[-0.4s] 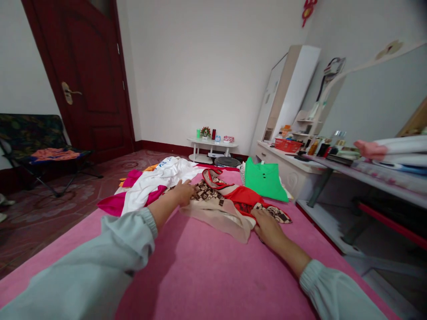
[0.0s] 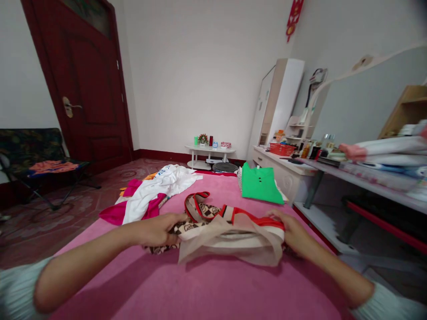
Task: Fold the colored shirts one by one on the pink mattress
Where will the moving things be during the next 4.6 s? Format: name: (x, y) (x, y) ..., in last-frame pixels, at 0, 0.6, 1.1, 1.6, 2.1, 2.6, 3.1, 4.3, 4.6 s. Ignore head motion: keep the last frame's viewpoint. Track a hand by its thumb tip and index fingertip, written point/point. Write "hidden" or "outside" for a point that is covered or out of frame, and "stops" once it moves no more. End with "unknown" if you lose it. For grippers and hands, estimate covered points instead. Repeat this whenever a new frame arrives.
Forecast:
red and brown checkered shirt: (223, 231) (210, 208) (211, 207) (215, 220) (217, 227) (220, 219) (221, 223) (216, 218) (212, 217)
left hand: (178, 240)/(194, 229) (183, 171)/(182, 160) (173, 249)/(185, 225) (167, 268)/(168, 276) (215, 207)/(213, 202) (214, 200)/(209, 193) unknown
right hand: (268, 228)/(263, 223) (258, 182)/(263, 169) (255, 263)/(241, 243) (290, 267)/(270, 264) (253, 242)/(254, 244) (228, 195)/(225, 194) (240, 192)/(239, 192) (218, 200)/(221, 194) (219, 201)/(221, 195)

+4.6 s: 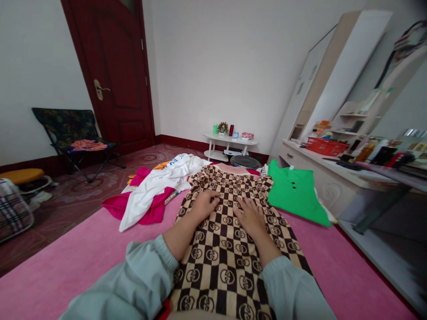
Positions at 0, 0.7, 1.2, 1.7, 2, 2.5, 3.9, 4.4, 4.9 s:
red and brown checkered shirt: (225, 227) (222, 231) (222, 231) (220, 232) (212, 229) (213, 229) (208, 230) (212, 227) (224, 236)
left hand: (217, 198)/(220, 194) (206, 186)/(203, 188) (214, 197)/(214, 182) (207, 182)/(204, 181) (181, 160)/(180, 153) (182, 208)/(187, 206) (166, 196)/(158, 195) (182, 173)/(175, 168) (222, 180)/(222, 178)

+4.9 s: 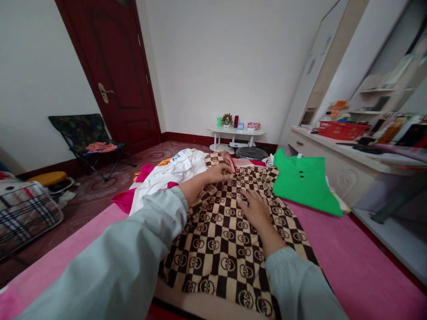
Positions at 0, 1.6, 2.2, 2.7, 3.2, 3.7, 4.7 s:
red and brown checkered shirt: (227, 227) (229, 219) (227, 216) (227, 213) (228, 215) (234, 211) (234, 218)
right hand: (240, 200)/(242, 192) (223, 151)/(219, 150) (229, 171)/(228, 165) (223, 163)/(219, 158) (213, 164)/(216, 153) (231, 169)/(235, 166) (235, 239)/(220, 229)

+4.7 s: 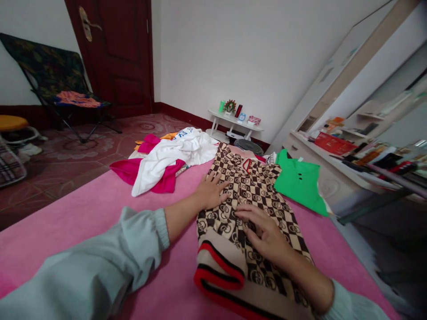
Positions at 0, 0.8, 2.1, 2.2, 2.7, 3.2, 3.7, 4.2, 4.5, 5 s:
red and brown checkered shirt: (246, 206) (260, 221) (270, 227) (269, 227) (266, 232) (261, 216) (253, 212) (250, 208) (248, 211) (250, 222)
left hand: (230, 194)/(229, 182) (208, 258)/(209, 251) (233, 276)/(235, 275) (226, 282)/(232, 282) (206, 309)/(214, 313) (248, 199)/(247, 189) (246, 196)/(243, 184) stops
right hand: (248, 226)/(236, 215) (259, 250)/(245, 241) (287, 242)/(280, 237) (282, 248)/(274, 247) (266, 285)/(253, 289) (257, 281)/(250, 284) (270, 195)/(268, 194) (275, 171)/(278, 171) (246, 155)/(247, 152) (287, 249)/(286, 239)

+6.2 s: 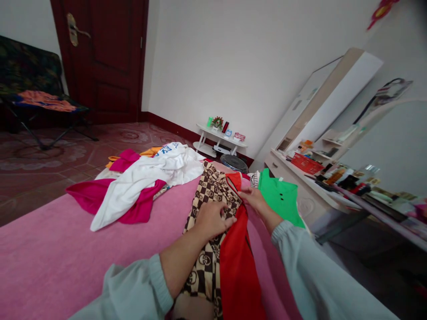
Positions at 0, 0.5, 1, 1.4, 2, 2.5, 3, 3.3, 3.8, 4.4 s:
left hand: (233, 218)/(229, 210) (220, 198)/(216, 186) (217, 207)/(219, 203) (217, 208)/(218, 198) (217, 209)/(219, 201) (218, 209)/(220, 202) (220, 210)/(221, 204) (219, 211)/(221, 207) (214, 204)/(221, 199) (218, 208)/(222, 200)
right hand: (238, 193)/(239, 192) (223, 179)/(221, 176) unknown

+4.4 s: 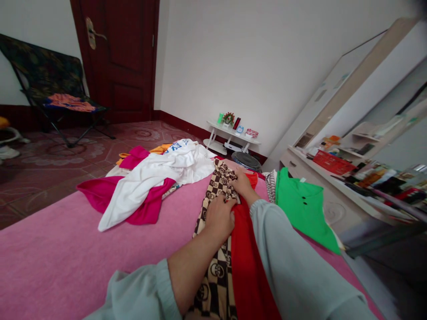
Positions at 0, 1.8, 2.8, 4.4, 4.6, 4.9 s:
red and brown checkered shirt: (235, 240) (233, 237) (239, 274) hidden outside (227, 231)
left hand: (231, 211)/(236, 203) (223, 205)/(222, 197) (226, 245)/(234, 242) unknown
right hand: (234, 180)/(234, 172) (228, 173)/(226, 171) outside unknown

